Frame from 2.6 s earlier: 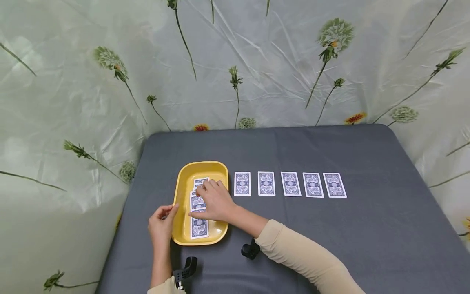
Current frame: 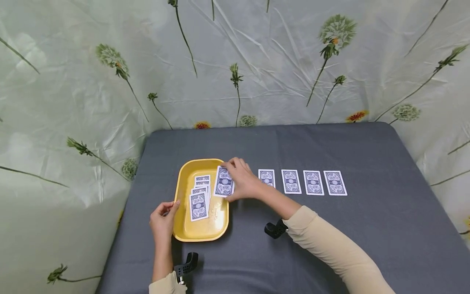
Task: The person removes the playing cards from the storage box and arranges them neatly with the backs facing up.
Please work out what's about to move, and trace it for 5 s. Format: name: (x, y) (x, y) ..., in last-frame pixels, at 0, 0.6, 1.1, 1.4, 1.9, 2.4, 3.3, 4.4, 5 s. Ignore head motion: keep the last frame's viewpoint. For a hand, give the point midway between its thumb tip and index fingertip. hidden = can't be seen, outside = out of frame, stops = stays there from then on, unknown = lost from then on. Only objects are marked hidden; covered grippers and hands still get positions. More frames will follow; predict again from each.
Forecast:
blue-backed playing card: (225, 182) (294, 164) (345, 166) (363, 174) (359, 183) stops
right hand: (221, 183) (292, 165) (342, 167) (361, 176) (359, 185) (349, 176) (227, 181) (195, 211) (194, 209)

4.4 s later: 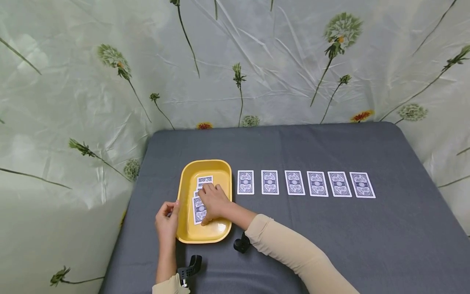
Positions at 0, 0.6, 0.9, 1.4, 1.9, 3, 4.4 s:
blue-backed playing card: (201, 210) (200, 208) (199, 200) (218, 181) (250, 175) (246, 218) (243, 219)
right hand: (198, 213) (196, 210) (195, 202) (212, 183) (245, 177) (242, 222) (245, 198)

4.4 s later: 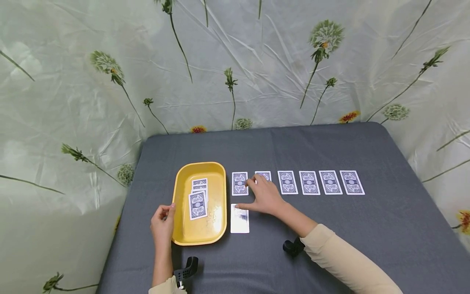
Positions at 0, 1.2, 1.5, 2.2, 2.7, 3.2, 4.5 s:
blue-backed playing card: (198, 205) (198, 205) (198, 205) (196, 206) (197, 206) (191, 201) (260, 199)
right hand: (239, 198) (185, 198) (186, 206) (192, 208) (193, 208) (187, 202) (256, 199)

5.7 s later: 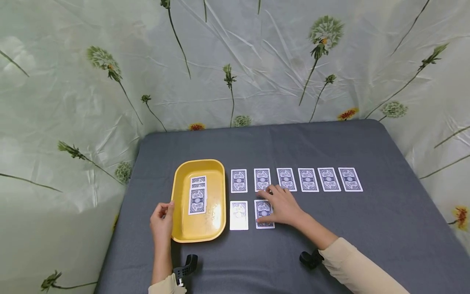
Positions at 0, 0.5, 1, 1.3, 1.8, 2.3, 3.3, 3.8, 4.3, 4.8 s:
blue-backed playing card: (198, 201) (198, 201) (198, 201) (198, 201) (198, 201) (196, 202) (194, 208) (191, 203) (192, 191) (217, 184)
right hand: (255, 209) (225, 185) (210, 186) (199, 193) (191, 201) (191, 205) (192, 210) (189, 206) (189, 193) (214, 185)

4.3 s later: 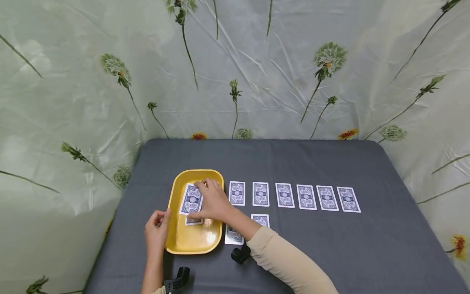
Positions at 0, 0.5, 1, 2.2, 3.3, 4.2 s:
blue-backed playing card: (192, 199) (217, 194) (243, 193) (287, 228) stops
right hand: (189, 201) (213, 195) (240, 195) (284, 231) (287, 230) (264, 210)

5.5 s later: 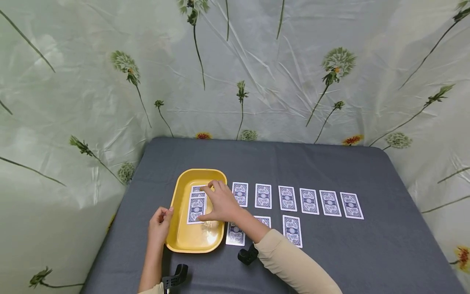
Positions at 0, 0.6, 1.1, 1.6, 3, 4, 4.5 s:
blue-backed playing card: (196, 211) (195, 211) (194, 213) (195, 216) (196, 209) (265, 192) (311, 214)
right hand: (196, 206) (189, 210) (191, 216) (193, 218) (192, 210) (261, 193) (306, 216)

